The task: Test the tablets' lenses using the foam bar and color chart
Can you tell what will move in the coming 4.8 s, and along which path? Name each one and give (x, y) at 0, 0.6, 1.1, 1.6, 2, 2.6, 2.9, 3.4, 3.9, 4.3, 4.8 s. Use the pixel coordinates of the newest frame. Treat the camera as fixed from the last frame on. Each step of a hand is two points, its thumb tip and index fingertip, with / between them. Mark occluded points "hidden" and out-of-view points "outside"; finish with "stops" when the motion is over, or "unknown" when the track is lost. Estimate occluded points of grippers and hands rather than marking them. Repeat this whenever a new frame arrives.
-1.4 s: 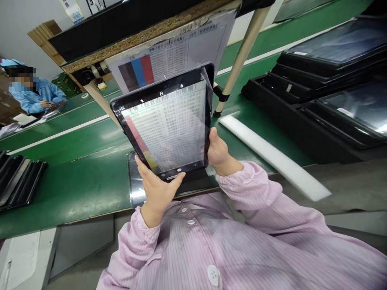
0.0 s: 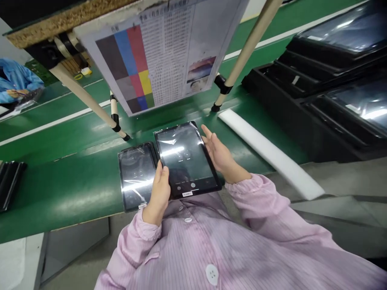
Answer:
black tablet in clear film: (186, 160) (180, 163) (180, 163) (180, 163) (183, 163) (139, 172) (141, 173) (171, 177) (189, 162) (194, 163) (189, 166)
left hand: (165, 166)/(161, 158) (138, 184)/(137, 174) (141, 186)/(140, 176) (148, 183)/(146, 173) (120, 180)/(117, 171) (119, 178)/(121, 170) (127, 178)/(122, 168) (149, 170)/(142, 157) (178, 124)/(177, 122) (187, 179)/(181, 148) (184, 193)/(185, 173)
right hand: (212, 130)/(200, 124) (184, 165)/(178, 158) (200, 160)/(195, 162) (202, 155)/(204, 148) (189, 155)/(189, 157) (147, 166)/(150, 157) (147, 165)/(151, 153) (185, 162)/(183, 149) (199, 150)/(208, 137) (193, 127)/(200, 112) (182, 126)/(188, 135)

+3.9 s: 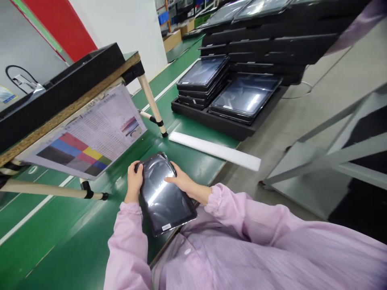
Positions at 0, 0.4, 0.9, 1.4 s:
left hand: (141, 165)/(141, 163) (168, 211)/(151, 184) (177, 227)/(166, 205) (156, 211)/(140, 203)
right hand: (163, 179)/(169, 162) (152, 161)/(152, 147) (144, 165)/(155, 168) (168, 174)/(172, 160)

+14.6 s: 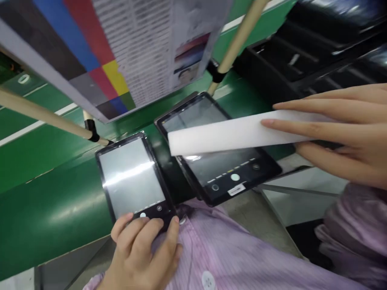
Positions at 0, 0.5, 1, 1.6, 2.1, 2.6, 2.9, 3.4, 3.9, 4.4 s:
white foam bar: (257, 131) (355, 127) (350, 128) (266, 138) (280, 145) stops
black tablet with white label: (218, 149) (218, 149) (218, 149) (218, 149) (212, 145) (213, 149) (225, 153) (233, 160) (147, 149) (146, 131)
left hand: (172, 235)/(178, 223) (243, 203)/(249, 183) (225, 214)/(232, 193) (187, 226)/(191, 212) (155, 228)/(156, 212) (205, 207)/(182, 172) (238, 220)/(190, 166) (212, 197)/(193, 165) (173, 211)/(91, 226) (178, 196)/(101, 199)
right hand: (292, 144)/(268, 124) (369, 137)/(337, 116) (372, 136)/(343, 115) (275, 137)/(282, 111) (258, 161)/(252, 133) (262, 148)/(242, 130) (270, 132)/(238, 133) (270, 137)/(254, 121) (264, 151)/(201, 122) (227, 142)/(184, 128)

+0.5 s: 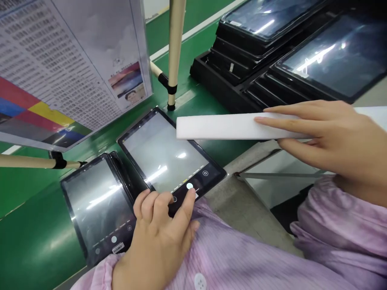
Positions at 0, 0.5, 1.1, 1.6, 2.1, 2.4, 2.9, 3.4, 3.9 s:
white foam bar: (272, 126) (269, 126) (219, 140) (229, 145) stops
black tablet with white label: (169, 157) (169, 157) (169, 157) (167, 157) (168, 161) (172, 165) (177, 172) (85, 181) (88, 161)
left hand: (187, 212)/(191, 192) (173, 226)/(177, 205) (146, 243)/(150, 228) (125, 249)/(122, 233) (161, 221)/(143, 188) (176, 233)/(144, 183) (147, 217)/(142, 183) (125, 234)/(15, 280) (135, 215)/(42, 242)
right hand: (274, 136)/(251, 121) (276, 135)/(254, 121) (218, 142)/(220, 118) (198, 169)/(194, 143) (199, 158)/(188, 140) (193, 147)/(180, 146) (195, 151)/(192, 133) (152, 182)/(131, 149) (143, 169)/(128, 151)

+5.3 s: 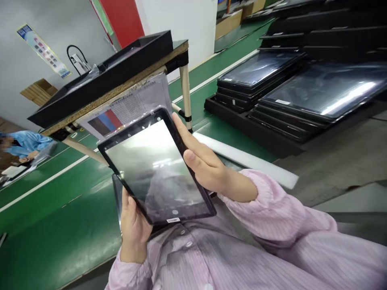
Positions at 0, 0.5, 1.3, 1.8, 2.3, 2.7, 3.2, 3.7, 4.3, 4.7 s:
black tablet with white label: (156, 171) (174, 164) (185, 162) (190, 162) stops
black tablet with white label: (118, 197) (118, 197) (118, 197) (118, 197) (131, 199) (116, 208) (118, 207) (113, 187) (113, 193) (111, 205)
left hand: (129, 194)/(125, 181) (150, 179)/(146, 168) (164, 171)/(162, 162) (164, 176)/(157, 164) (120, 219)/(117, 210) (109, 220)/(109, 207) (114, 210)/(113, 200) (157, 203)/(104, 190) (161, 204)/(106, 194) (161, 205)/(106, 200)

